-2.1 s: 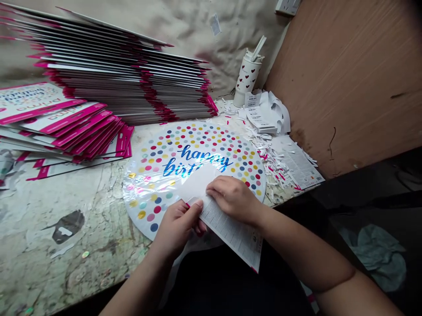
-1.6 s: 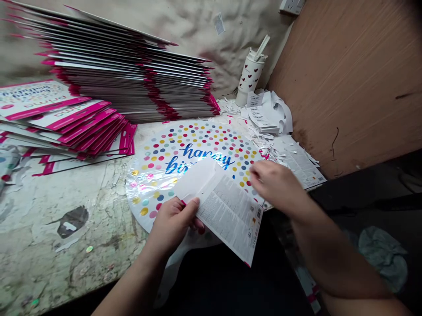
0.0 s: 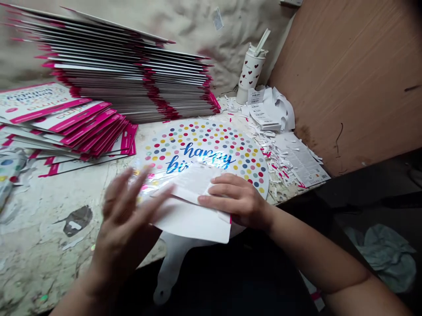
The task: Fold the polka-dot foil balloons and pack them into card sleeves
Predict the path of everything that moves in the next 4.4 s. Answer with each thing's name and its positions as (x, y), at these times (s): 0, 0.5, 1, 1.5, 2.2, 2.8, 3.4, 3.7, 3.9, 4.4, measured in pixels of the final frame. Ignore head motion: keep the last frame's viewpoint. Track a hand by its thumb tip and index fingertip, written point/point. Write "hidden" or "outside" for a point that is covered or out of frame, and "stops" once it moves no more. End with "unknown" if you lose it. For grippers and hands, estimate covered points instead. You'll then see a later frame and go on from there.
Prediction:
pink and white card sleeve: (194, 204) (200, 185) (197, 187) (199, 184) (205, 195) (138, 64) (107, 21) (110, 22) (108, 10) (70, 12)
left hand: (171, 214)/(174, 195) (198, 222)/(197, 219) (184, 247)/(195, 238) (190, 207)/(189, 203) (193, 208)/(193, 204) (88, 74)/(99, 43) (105, 18)/(108, 18) (87, 10)/(96, 4) (79, 2)/(82, 1) (184, 158)/(185, 159)
right hand: (218, 209)/(201, 200) (216, 216)/(217, 211) (213, 215)/(201, 205) (207, 220)/(198, 212) (264, 225)/(265, 229) (238, 134)/(240, 120) (249, 162)/(246, 161) (244, 164)/(241, 165) (243, 164)/(240, 165) (239, 221)/(228, 202)

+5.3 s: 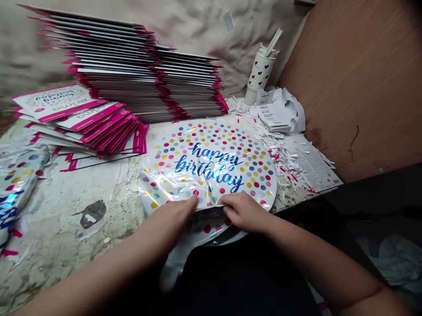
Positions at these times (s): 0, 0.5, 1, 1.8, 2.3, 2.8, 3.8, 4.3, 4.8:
polka-dot birthday foil balloon: (208, 171) (205, 175) (204, 158) (199, 153) (198, 152) (175, 144) (197, 148) (194, 157) (176, 152)
left hand: (181, 212)/(190, 208) (174, 223)/(192, 208) unknown
right hand: (225, 209)/(220, 213) (256, 211)/(242, 188) (259, 158)/(261, 163) (238, 167)/(246, 155) (246, 137)/(254, 124) (181, 177)/(171, 156) (244, 153)/(250, 139) (248, 150)/(255, 137) (178, 192)/(157, 183)

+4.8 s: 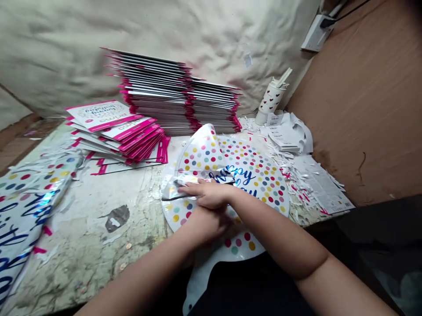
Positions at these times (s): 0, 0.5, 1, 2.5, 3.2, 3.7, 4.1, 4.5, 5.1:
polka-dot birthday foil balloon: (198, 164) (192, 165) (201, 200) (204, 188) (227, 178) (221, 171) (214, 184) (215, 185) (217, 210)
right hand: (198, 202)/(179, 192) (181, 196)/(180, 187) (216, 231)/(209, 225) (231, 195)/(220, 186) (276, 163)/(277, 159) (230, 198)/(216, 185) (226, 218)/(214, 214) (230, 223)/(218, 210) (251, 217)/(240, 214)

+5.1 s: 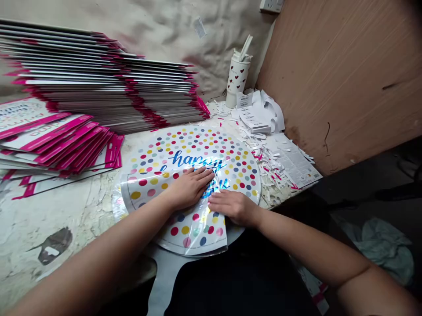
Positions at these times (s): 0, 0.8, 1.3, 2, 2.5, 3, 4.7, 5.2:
polka-dot birthday foil balloon: (181, 211) (174, 203) (171, 195) (187, 210) (210, 230) (195, 195) hidden (227, 168)
pink and white card sleeve: (18, 115) (18, 115) (18, 115) (18, 115) (18, 115) (18, 115) (210, 191) (216, 192)
left hand: (207, 186)/(216, 176) (125, 199)/(133, 183) (198, 228)/(195, 201) (184, 223)/(188, 201) (190, 240)/(201, 226) (192, 196)/(185, 209) unknown
right hand: (218, 211)/(208, 210) (213, 187)/(214, 189) (204, 182)/(205, 164) (215, 226)/(201, 218) (224, 224)/(214, 226) (206, 188)/(204, 177) (199, 244)/(202, 174) (225, 171)/(225, 169)

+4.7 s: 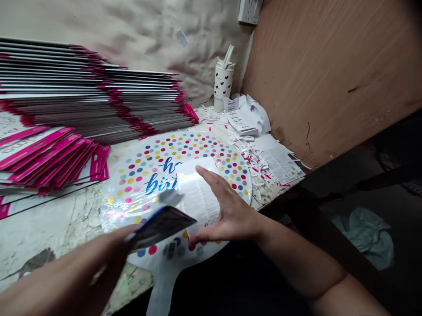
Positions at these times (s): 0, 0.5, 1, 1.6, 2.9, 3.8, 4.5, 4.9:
polka-dot birthday foil balloon: hidden (217, 173) (220, 177) (222, 197) hidden hidden hidden hidden
pink and white card sleeve: (199, 197) (206, 197) (193, 219) (177, 245) (187, 222) (190, 213) (202, 227) (202, 221)
right hand: (190, 251)/(190, 181) (215, 176)/(215, 174) (224, 175)/(225, 171) (224, 198)/(222, 192) (210, 194)/(206, 188) (191, 203)/(189, 206) (196, 213)/(195, 216) (212, 196)/(212, 200)

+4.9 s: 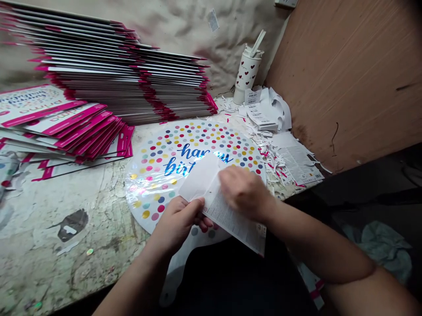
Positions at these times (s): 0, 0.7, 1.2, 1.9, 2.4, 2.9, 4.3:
pink and white card sleeve: (221, 204) (234, 212) (222, 187) (195, 185) (193, 187) (186, 182) (233, 73)
left hand: (207, 199)/(213, 222) (227, 203)/(231, 226) (215, 206)/(217, 205) (197, 221)/(194, 219) (171, 231)/(167, 241) (174, 205)/(173, 199) (205, 86)/(225, 77)
right hand: (233, 182)/(232, 186) (227, 201)/(228, 207) (235, 217)/(229, 179) (215, 213)/(217, 211) (211, 207)/(199, 199) (193, 221)/(189, 213) (278, 131)/(277, 124)

